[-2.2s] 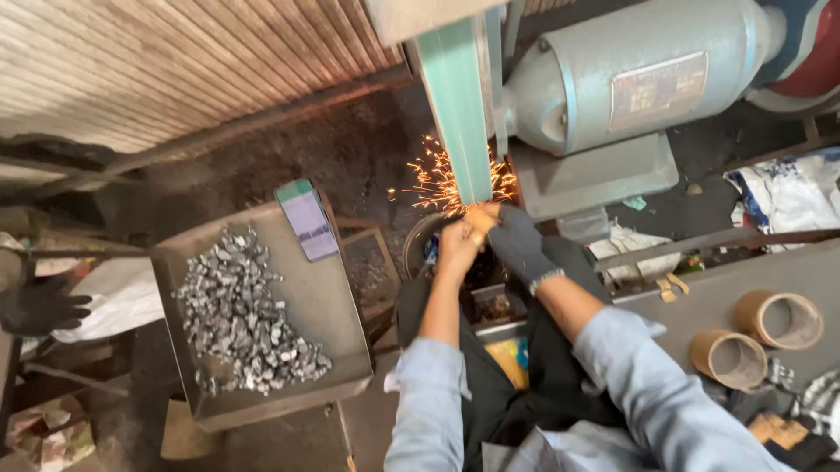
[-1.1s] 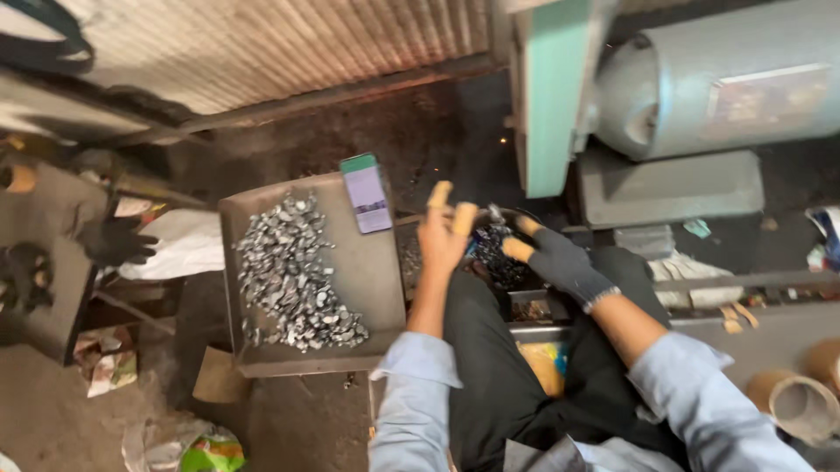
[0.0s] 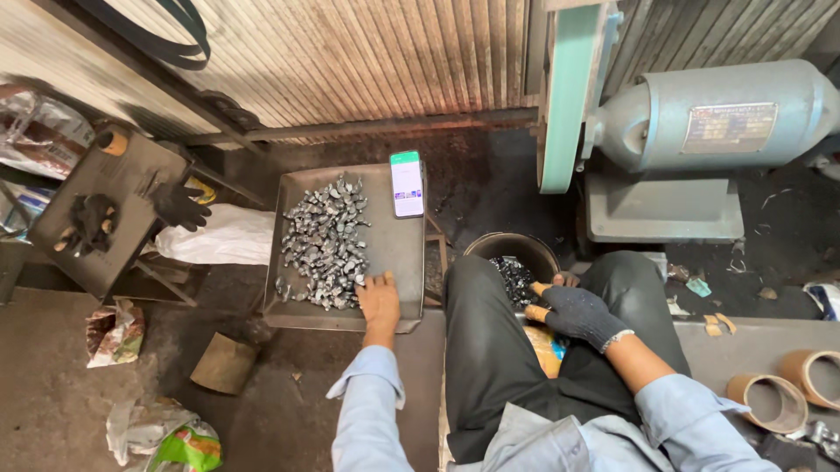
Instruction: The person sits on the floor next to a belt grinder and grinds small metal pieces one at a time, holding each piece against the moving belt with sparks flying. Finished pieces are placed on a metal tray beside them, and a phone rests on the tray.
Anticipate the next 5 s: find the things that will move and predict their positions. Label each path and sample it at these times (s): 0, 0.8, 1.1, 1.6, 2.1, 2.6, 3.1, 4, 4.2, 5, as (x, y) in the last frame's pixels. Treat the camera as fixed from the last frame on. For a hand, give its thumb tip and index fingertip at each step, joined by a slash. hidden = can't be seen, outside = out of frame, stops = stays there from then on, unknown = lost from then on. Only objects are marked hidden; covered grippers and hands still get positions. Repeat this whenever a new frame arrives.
small metal piece: hidden (523, 274) (562, 278) (552, 220) (551, 254) (539, 208) (551, 247) (557, 220) (543, 224) hidden
left hand: (389, 284)/(386, 269) (524, 281)/(506, 254) (558, 294)/(559, 285) (549, 226)/(557, 228) (546, 265)/(546, 263) (536, 216)/(535, 206) (553, 265)/(547, 261) (550, 240)/(553, 230) (534, 234)/(533, 224) (380, 267)/(382, 246)
right hand: (531, 312)/(533, 288) (539, 266)/(524, 275) (575, 275)/(557, 274) (537, 222)/(538, 228) (560, 252)/(567, 231) (534, 220)/(532, 218) (550, 253)/(556, 248) (553, 223)/(551, 221) (551, 228)/(541, 224) (512, 287)/(516, 269)

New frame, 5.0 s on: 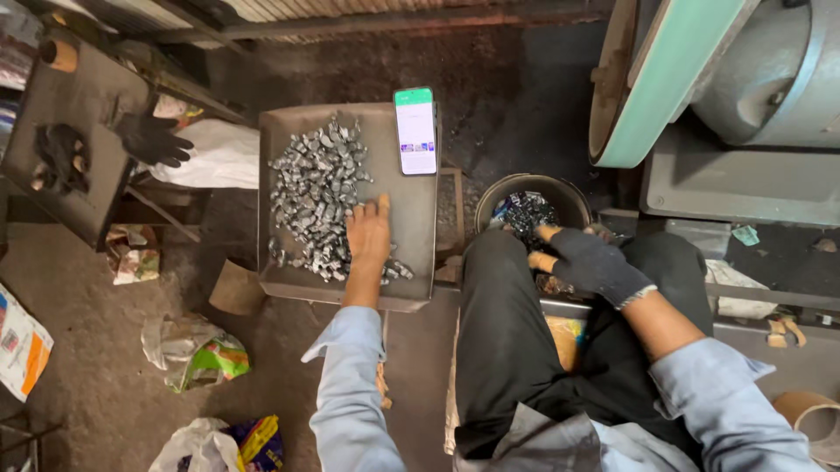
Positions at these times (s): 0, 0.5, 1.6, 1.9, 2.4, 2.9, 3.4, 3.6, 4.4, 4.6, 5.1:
small metal piece: hidden (575, 227) (592, 211) (615, 196) (560, 168) (590, 170) (596, 181) (594, 182) hidden hidden hidden
left hand: (379, 218)/(381, 193) (571, 234)/(577, 226) (578, 225)/(582, 231) (587, 230)/(581, 203) (543, 166)/(548, 157) (593, 199)/(595, 188) (593, 198)/(583, 190) (585, 207)/(593, 193) (449, 225)/(441, 194) (389, 238)/(388, 223) (577, 233)/(575, 210)
right hand: (532, 261)/(538, 236) (586, 224)/(577, 218) (588, 246)/(596, 200) (596, 216)/(592, 204) (547, 213)/(553, 176) (599, 184)/(593, 180) (587, 188)/(604, 176) (594, 191)/(584, 186) (551, 229)/(565, 200) (534, 252)/(543, 220) (595, 235)/(589, 218)

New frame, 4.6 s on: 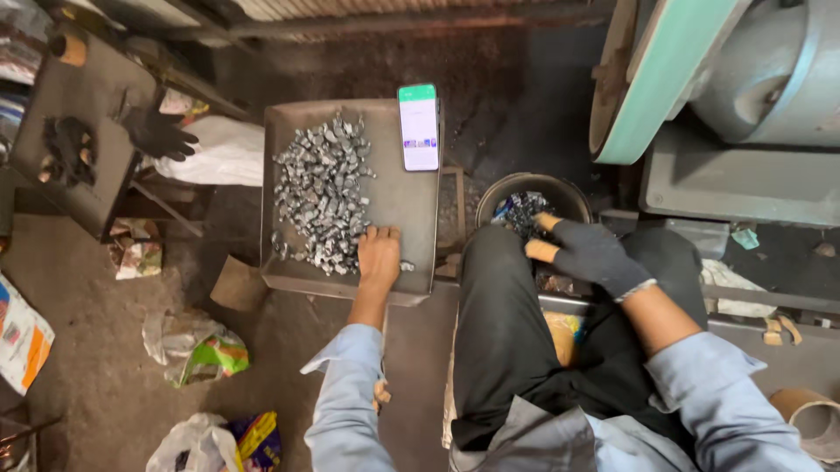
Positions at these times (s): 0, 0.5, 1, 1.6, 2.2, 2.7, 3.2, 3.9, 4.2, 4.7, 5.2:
small metal piece: hidden (569, 223) (599, 171) (597, 204) (572, 164) (586, 204) (591, 176) (580, 166) (560, 161) hidden hidden
left hand: (389, 236)/(388, 221) (575, 233)/(573, 210) (588, 189)/(596, 194) (576, 234)/(572, 232) (560, 164)/(563, 149) (592, 226)/(590, 218) (589, 200)/(594, 198) (566, 159)/(565, 151) (545, 166)/(540, 152) (417, 249)/(412, 234) (600, 253)/(604, 264)
right hand: (532, 250)/(542, 219) (592, 234)/(587, 218) (586, 199)/(580, 190) (588, 247)/(607, 206) (567, 186)/(557, 177) (593, 215)/(594, 204) (593, 181)/(588, 187) (585, 174)/(572, 170) (565, 196)/(556, 163) (533, 248)/(538, 220) (610, 241)/(589, 235)

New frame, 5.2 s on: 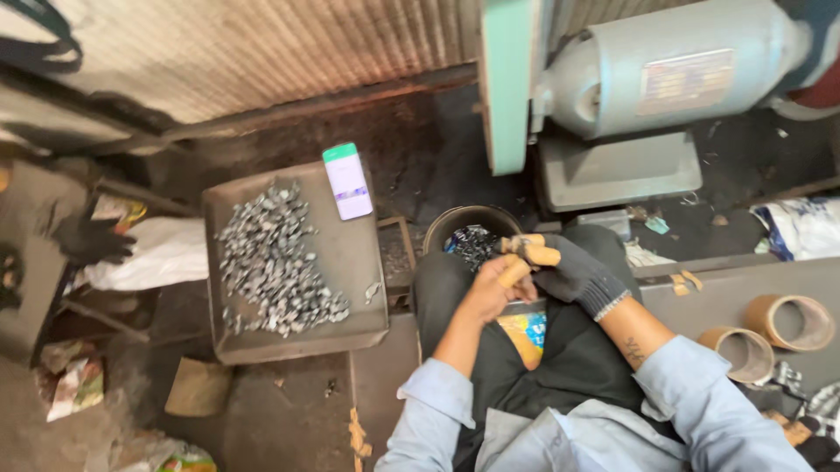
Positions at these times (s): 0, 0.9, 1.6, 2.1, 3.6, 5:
small metal piece: (507, 245) (506, 235) (475, 190) (501, 192) hidden hidden
small metal piece: (371, 291) (371, 291) (371, 291) (371, 291) hidden (520, 256)
left hand: (525, 260)/(532, 269) (508, 245)/(503, 238) (478, 201)/(478, 199) (517, 211)/(515, 202) (384, 197)/(359, 178) (520, 257)/(511, 237)
right hand: (525, 244)/(509, 244) (514, 238)/(519, 214) (476, 235)/(475, 196) (505, 197)/(505, 198) (469, 244)/(475, 214) (527, 246)/(516, 242)

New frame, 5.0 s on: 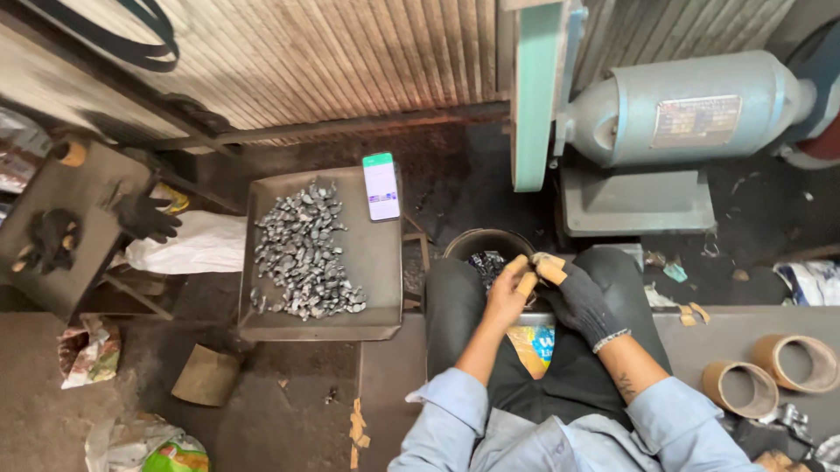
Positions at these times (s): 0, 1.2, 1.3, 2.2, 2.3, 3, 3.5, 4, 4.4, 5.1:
small metal piece: (533, 262) (543, 221) (528, 238) (524, 204) (522, 206) (529, 214) (518, 215) (498, 201) (498, 228) hidden
left hand: (534, 277)/(527, 258) (526, 257)/(519, 235) (528, 250)/(519, 230) (531, 234)/(529, 231) (530, 234)/(527, 237) (510, 239)/(514, 228) (504, 233)/(507, 225) (478, 201)/(479, 198) (495, 250)/(476, 226) (365, 279)/(366, 273)
right hand: (541, 263)/(531, 259) (530, 243)/(530, 239) (532, 230)/(519, 233) (523, 221)/(518, 224) (522, 216)/(519, 222) (523, 226)/(515, 228) (520, 227)/(509, 226) (479, 238)/(479, 231) (509, 237)/(508, 234) (497, 300)/(501, 280)

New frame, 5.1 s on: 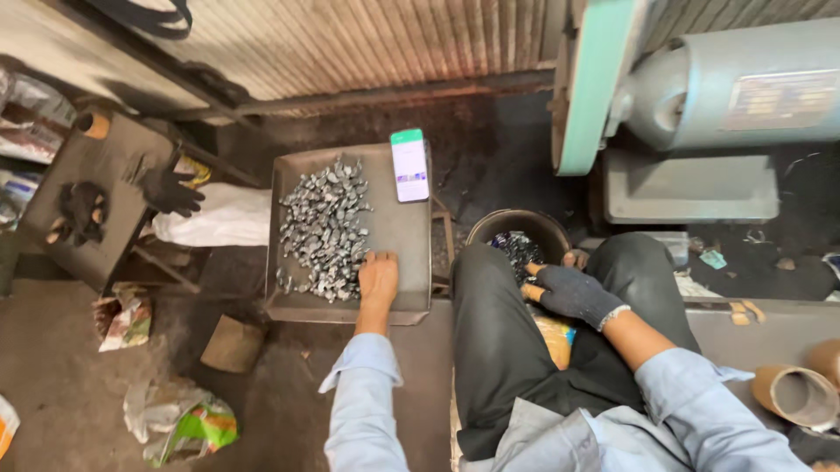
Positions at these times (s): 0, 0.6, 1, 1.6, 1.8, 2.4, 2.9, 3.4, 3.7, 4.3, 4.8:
small metal piece: hidden (518, 240) (570, 224) (560, 215) (559, 231) (531, 194) (563, 193) (556, 202) (549, 209) (523, 196) hidden
left hand: (389, 262)/(390, 256) (503, 241)/(503, 232) (562, 244)/(570, 250) (554, 230)/(563, 232) (550, 245)/(547, 239) (515, 197)/(516, 188) (567, 222)/(569, 216) (560, 219)/(552, 215) (543, 226)/(548, 217) (506, 212)/(492, 192) (443, 242)/(440, 219)
right hand: (527, 290)/(531, 268) (534, 257)/(521, 248) (574, 232)/(556, 225) (551, 226)/(549, 203) (562, 235)/(572, 212) (521, 219)/(519, 203) (563, 205)/(555, 210) (552, 202)/(564, 196) (557, 212)/(545, 218) (535, 220)/(520, 206) (506, 264)/(514, 236)

